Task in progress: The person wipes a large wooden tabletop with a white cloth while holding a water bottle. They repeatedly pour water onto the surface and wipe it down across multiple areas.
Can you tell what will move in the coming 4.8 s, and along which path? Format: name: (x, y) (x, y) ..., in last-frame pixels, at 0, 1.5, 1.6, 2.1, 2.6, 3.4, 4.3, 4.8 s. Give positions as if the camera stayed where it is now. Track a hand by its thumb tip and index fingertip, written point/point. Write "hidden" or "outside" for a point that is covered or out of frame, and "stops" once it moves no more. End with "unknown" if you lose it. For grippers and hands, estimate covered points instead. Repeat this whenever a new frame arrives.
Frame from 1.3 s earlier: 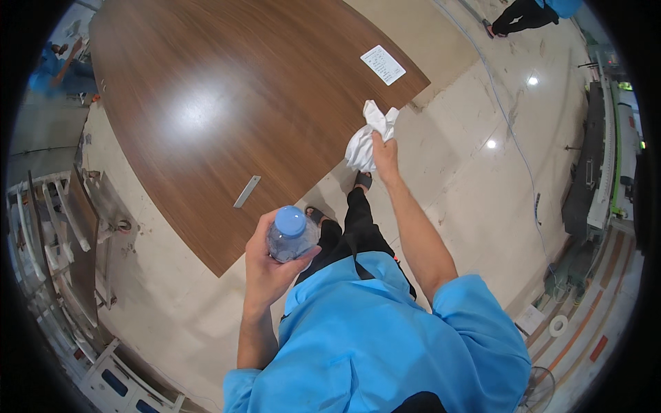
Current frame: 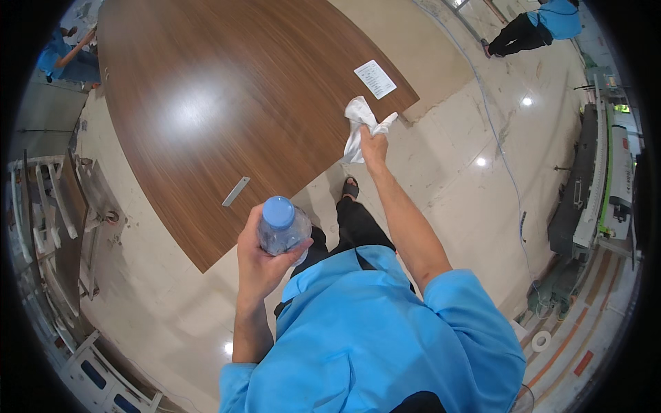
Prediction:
clear plastic bottle with blue cap: (284, 228) (408, 203) (418, 190) (457, 159) (464, 156) (462, 155) (470, 166) (469, 170)
white cloth: (362, 126) (401, 100) (396, 101) (398, 109) (398, 109) (399, 109) (406, 105) (398, 112)
left hand: (313, 242)/(285, 208) (426, 184)/(389, 193) (434, 170)/(399, 181) (466, 141)/(439, 154) (475, 136)/(450, 151) (473, 136)/(447, 151) (482, 143)/(458, 162) (482, 148)/(458, 168)
right hand: (361, 131)/(366, 136) (396, 103)/(400, 70) (396, 105)/(391, 70) (392, 109)/(381, 84) (397, 102)/(388, 97) (391, 98)/(388, 103) (392, 105)/(390, 102) (388, 99)/(386, 98)

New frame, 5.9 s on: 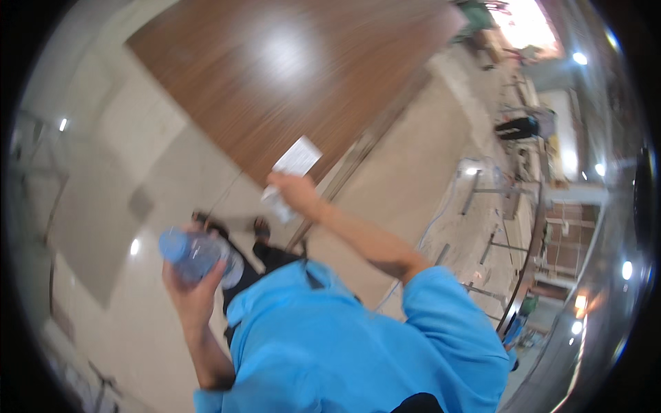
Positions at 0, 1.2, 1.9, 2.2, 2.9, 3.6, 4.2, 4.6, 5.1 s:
clear plastic bottle with blue cap: (199, 257) (199, 256) (186, 262) (184, 260) (189, 258) (191, 262) (187, 254) (183, 260) (174, 261)
white cloth: (278, 201) (273, 191) (271, 189) (270, 189) (271, 177) (286, 174) (272, 168) (270, 161) (269, 162)
left hand: (224, 264)/(190, 229) (234, 271)/(192, 237) (221, 274)/(175, 241) (218, 273)/(174, 237) (223, 271)/(179, 236) (227, 277)/(184, 244) (219, 265)/(177, 233) (212, 266)/(175, 236) (200, 263)/(167, 238)
right hand: (278, 187)/(276, 187) (270, 157)/(265, 151) (266, 148)/(266, 145) (265, 145)/(264, 141) (269, 137)/(266, 131) (273, 155)/(273, 142) (265, 152)/(261, 143) (263, 151)/(259, 144) (265, 157)/(262, 147)

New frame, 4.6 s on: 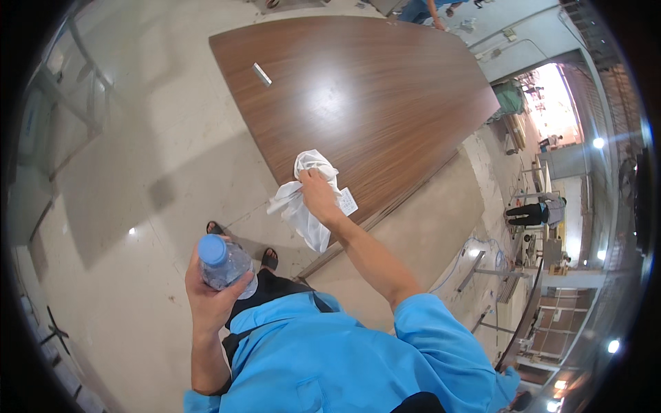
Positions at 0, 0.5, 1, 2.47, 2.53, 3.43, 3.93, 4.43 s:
clear plastic bottle with blue cap: (226, 265) (218, 263) (221, 260) (213, 270) (216, 278) (217, 227) (199, 191) (209, 176)
white cloth: (308, 201) (307, 202) (305, 196) (316, 198) (318, 199) (290, 158) (311, 158) (311, 223)
left hand: (252, 279)/(225, 242) (243, 273)/(217, 241) (243, 270)/(218, 236) (244, 288)/(214, 253) (246, 294)/(216, 257) (243, 239)/(219, 205) (216, 208)/(205, 172) (222, 195)/(219, 164)
right hand: (304, 191)/(303, 184) (304, 196)/(303, 187) (299, 191)/(301, 182) (308, 193)/(313, 184) (314, 190)/(321, 180) (272, 165)/(280, 158) (299, 145)/(309, 135) (312, 211)/(321, 210)

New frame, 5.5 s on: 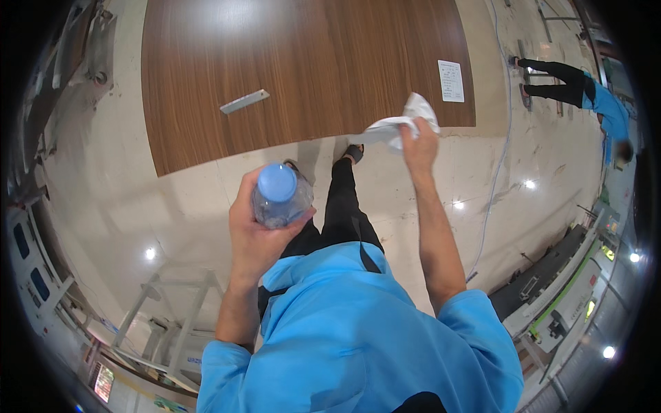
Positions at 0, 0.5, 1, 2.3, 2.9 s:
clear plastic bottle with blue cap: (282, 196) (283, 198) (288, 208) (289, 208) (305, 204)
white cloth: (404, 124) (360, 138) (352, 141) (373, 137) (375, 138)
left hand: (313, 212)/(280, 173) (316, 221)/(291, 173) (318, 232)/(297, 180) (322, 230)/(300, 177) (336, 230)/(319, 173)
right hand: (393, 126)/(399, 124) (370, 130)/(362, 136) (368, 128)/(356, 144) (388, 128)/(377, 142) (389, 126)/(380, 140)

